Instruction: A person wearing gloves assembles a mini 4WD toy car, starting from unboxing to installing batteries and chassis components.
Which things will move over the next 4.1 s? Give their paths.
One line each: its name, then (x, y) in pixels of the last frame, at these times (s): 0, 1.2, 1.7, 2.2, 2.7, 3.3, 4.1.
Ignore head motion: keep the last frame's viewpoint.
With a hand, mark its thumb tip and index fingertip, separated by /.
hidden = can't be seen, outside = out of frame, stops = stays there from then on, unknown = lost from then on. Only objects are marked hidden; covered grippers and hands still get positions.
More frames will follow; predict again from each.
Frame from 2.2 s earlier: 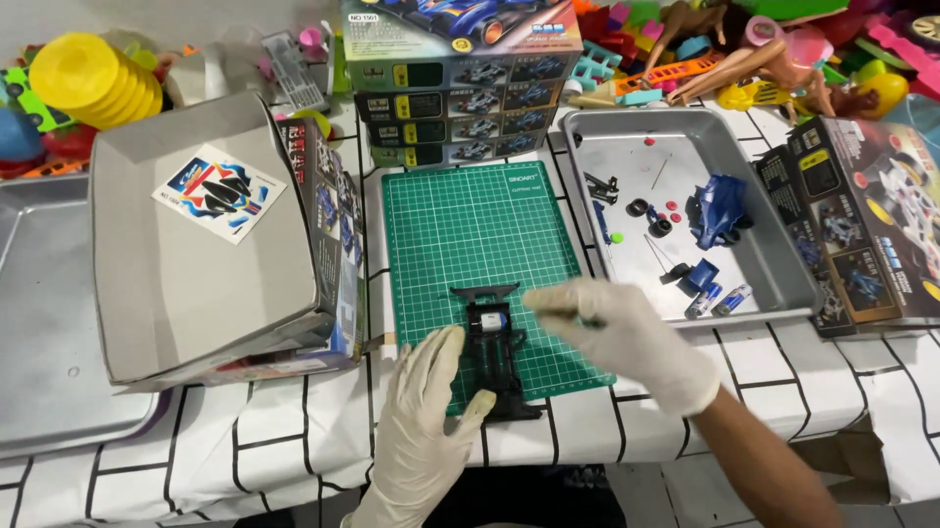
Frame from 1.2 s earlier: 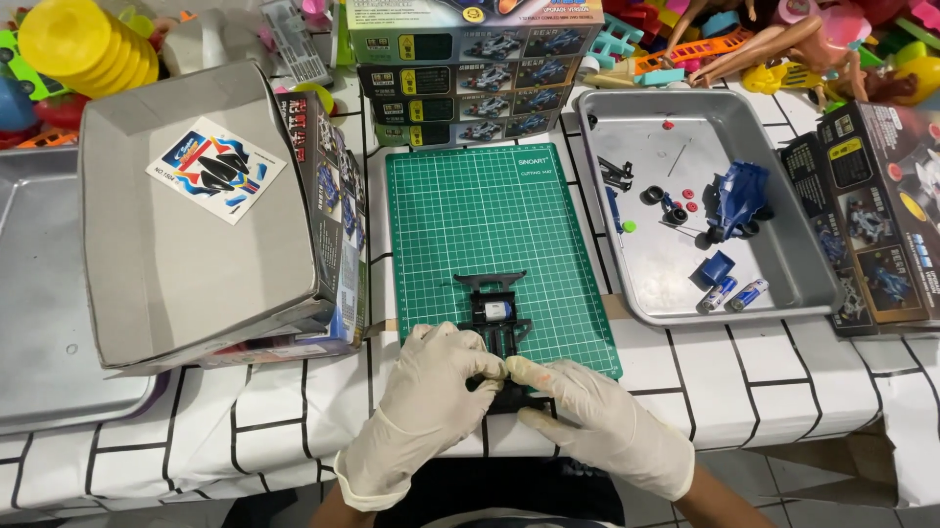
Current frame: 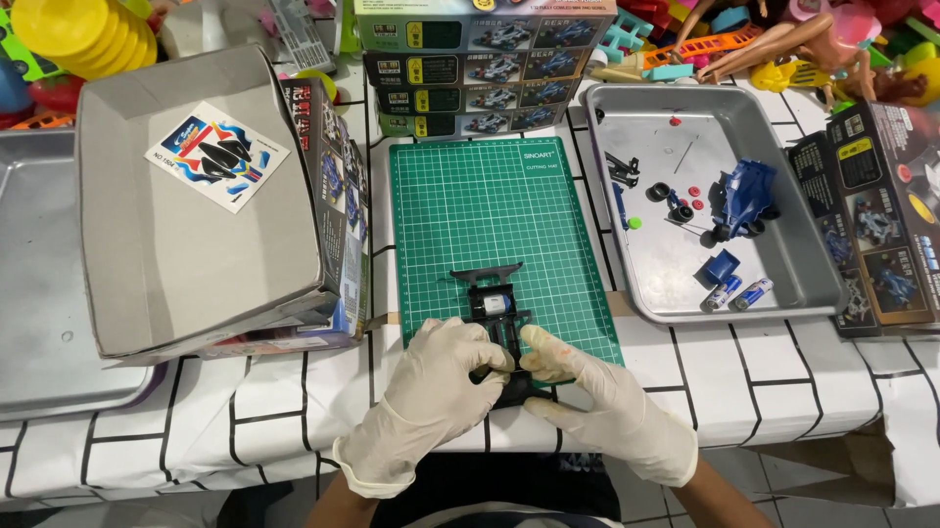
blue and white AA battery: (750, 293) (750, 293) (750, 293) (750, 293) (755, 281) (760, 265) (508, 337)
left hand: (497, 372)/(507, 379) (490, 373)/(501, 377) (495, 367)/(495, 380) (497, 376)/(500, 358) (524, 423)/(475, 328) (534, 407)/(459, 301) (540, 403)/(457, 301)
right hand: (531, 408)/(532, 335) (526, 404)/(529, 341) (536, 394)/(532, 329) (553, 379)/(522, 345) (753, 270)/(744, 261) (781, 245)/(791, 243) (503, 314)/(504, 316)

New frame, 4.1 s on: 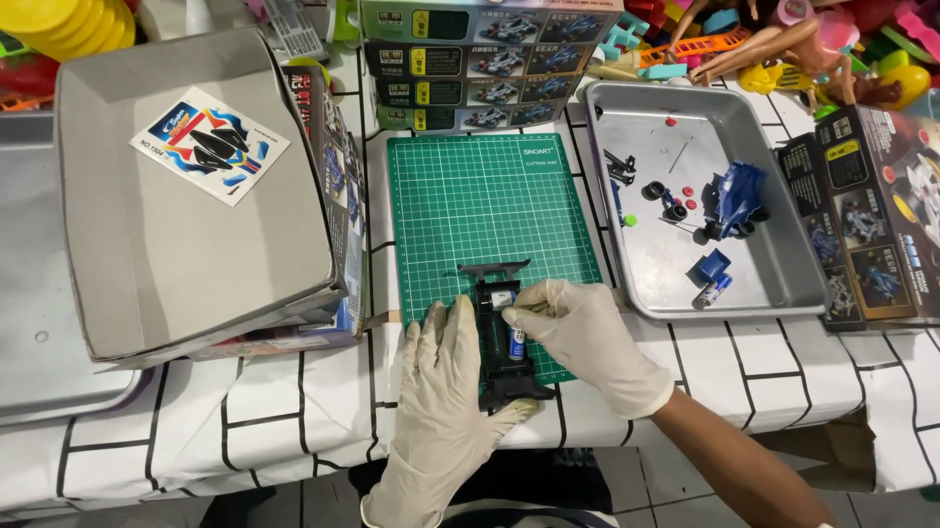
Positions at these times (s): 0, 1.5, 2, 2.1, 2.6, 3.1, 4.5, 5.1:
black toy car chassis: (502, 333) (502, 337) (503, 337) (502, 338) (504, 341) (505, 342) (521, 341) (504, 344)
blue and white AA battery: (711, 292) (711, 292) (711, 292) (711, 292) (711, 292) hidden (519, 343) (513, 343)
left hand: (544, 404)/(463, 302) (552, 416)/(463, 303) (548, 416)/(464, 300) (550, 412)/(465, 300) (548, 416)/(464, 302) (542, 413)/(461, 304) (577, 438)/(486, 320) (509, 344)/(472, 274)
right hand: (508, 314)/(509, 317) (510, 336)/(515, 316) (517, 339)/(535, 278) (517, 338)/(533, 277) (512, 351)/(516, 280) (703, 288)/(730, 262) (525, 361)/(527, 325) (549, 359)/(518, 302)

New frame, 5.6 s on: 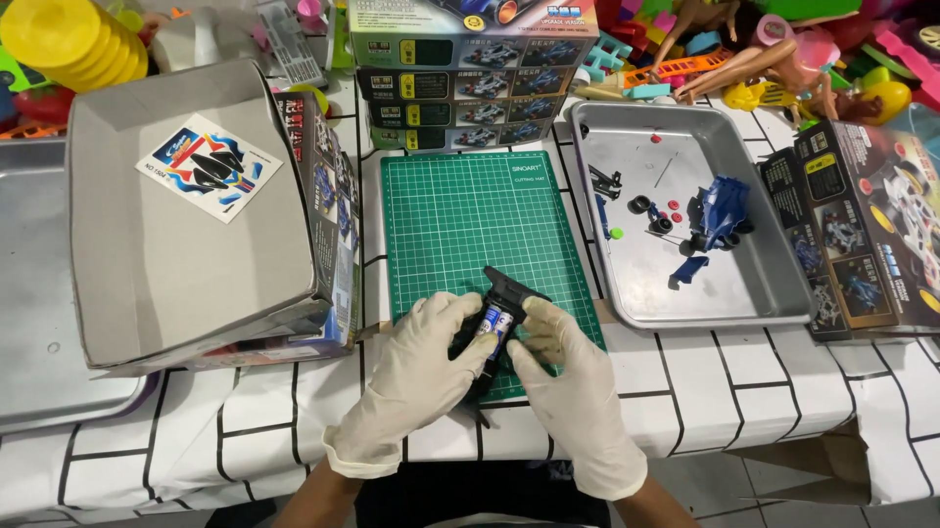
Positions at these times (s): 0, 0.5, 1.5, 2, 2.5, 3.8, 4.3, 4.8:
black toy car chassis: (491, 337) (485, 347) (482, 347) (481, 349) (479, 350) (473, 354) (472, 346) (472, 342)
blue and white AA battery: (488, 326) (470, 338) (470, 338) (468, 338) (463, 343) (456, 351) (473, 351) (585, 280)
blue and white AA battery: (501, 330) (495, 339) (492, 343) (490, 344) (490, 345) (480, 350) (496, 342) (594, 292)
left hand: (490, 333)/(484, 308) (489, 341)/(490, 299) (470, 309)/(481, 316) (469, 311)/(478, 318) (482, 324)/(487, 313) (462, 312)/(468, 302) (457, 307)/(458, 296) (451, 303)/(451, 291)
right hand: (514, 351)/(528, 305) (495, 343)/(500, 305) (489, 347)/(490, 305) (487, 346)/(486, 312) (489, 345)/(485, 317) (472, 351)/(470, 325) (478, 344)/(466, 313) (590, 284)/(597, 265)

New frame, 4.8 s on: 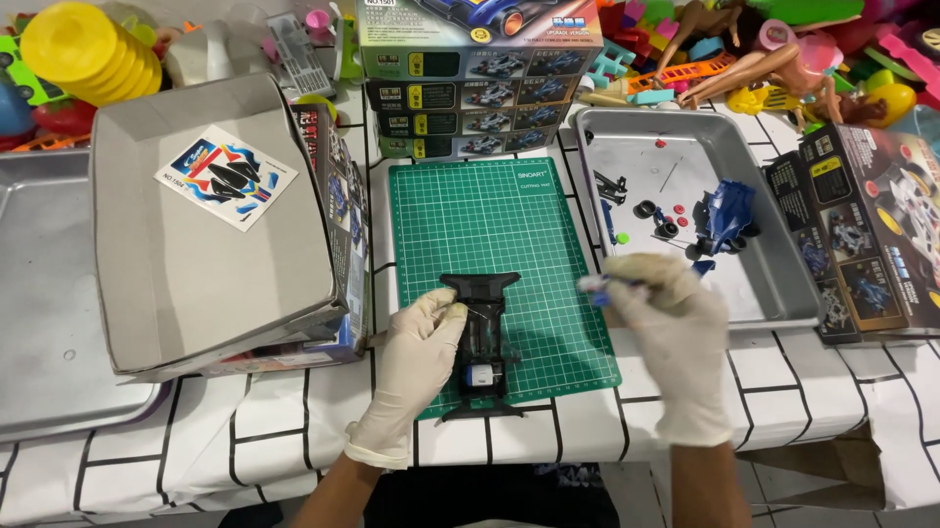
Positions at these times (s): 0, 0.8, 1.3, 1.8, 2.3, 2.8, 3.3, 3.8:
blue and white AA battery: (593, 285) (743, 269) (743, 269) (743, 269) (743, 269) (743, 269) (743, 269) (721, 252)
blue and white AA battery: (601, 296) (704, 310) stops
right hand: (597, 288)/(603, 269) (513, 319)/(484, 308) (680, 210)/(662, 198) (665, 209)/(645, 200) (627, 198)/(626, 203) (647, 225)/(632, 230) (712, 188)/(698, 191) (666, 264)/(663, 268)

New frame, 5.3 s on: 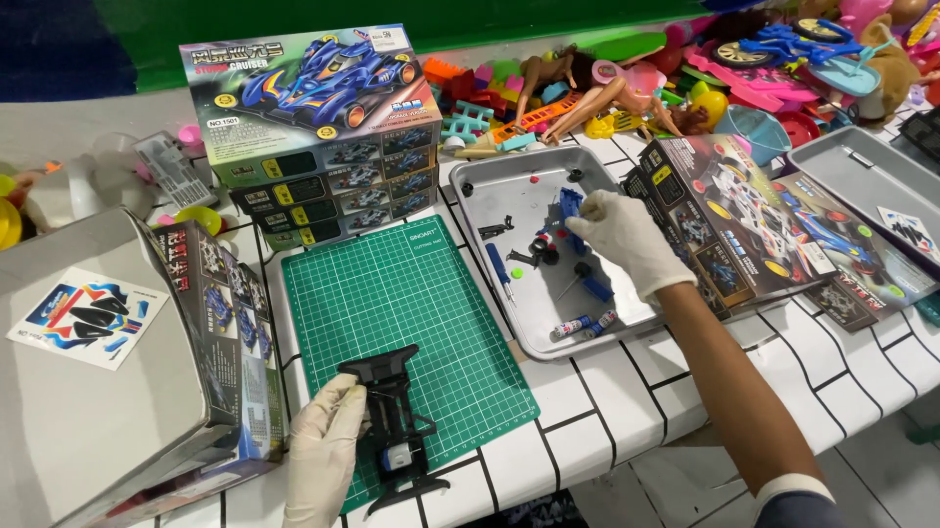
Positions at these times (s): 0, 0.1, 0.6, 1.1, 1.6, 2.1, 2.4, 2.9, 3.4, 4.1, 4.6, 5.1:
blue toy car body shell: (573, 210) (572, 206) (582, 229) (582, 219) (582, 219) (579, 230) (576, 237) (573, 238) (591, 188) (560, 211) hidden hidden
small black plastic cover piece: (495, 229) (495, 229) (495, 229) (495, 229) (495, 229) (495, 229) (495, 229) (495, 229) (495, 229) (495, 229) (518, 203) (506, 230)
right hand: (567, 222)/(577, 215) (560, 227)/(576, 209) (610, 229)/(595, 216) (600, 280)/(585, 282) (566, 261)/(549, 254) (561, 236)/(548, 243) (577, 221)/(563, 216) (565, 232)/(558, 226) (597, 213)/(601, 193) (547, 218)/(547, 200) (523, 219)/(518, 213) (533, 224)/(519, 201)

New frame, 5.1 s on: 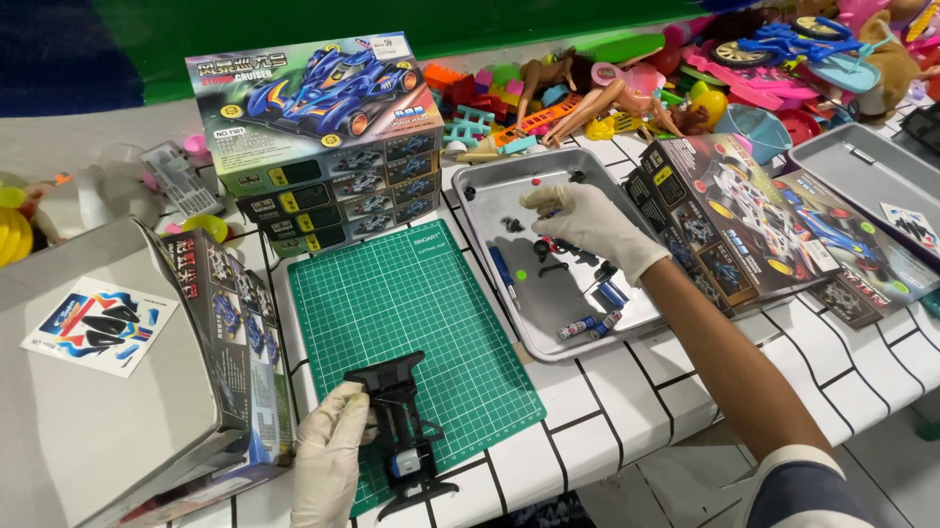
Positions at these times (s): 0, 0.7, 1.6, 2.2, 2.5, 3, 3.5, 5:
left hand: (361, 402)/(367, 383) (361, 400)/(366, 382) (378, 397)/(387, 387) (387, 402)/(388, 386) (390, 404)/(389, 391) (384, 408)/(393, 413) (385, 405)/(390, 413) (384, 401)/(378, 379)
right hand: (536, 228)/(522, 205) (573, 233)/(561, 237) (489, 306)/(481, 272) (412, 396)/(404, 387) (417, 393)/(407, 403) (421, 402)/(415, 408) (427, 377)/(420, 363) (513, 238)/(517, 240)

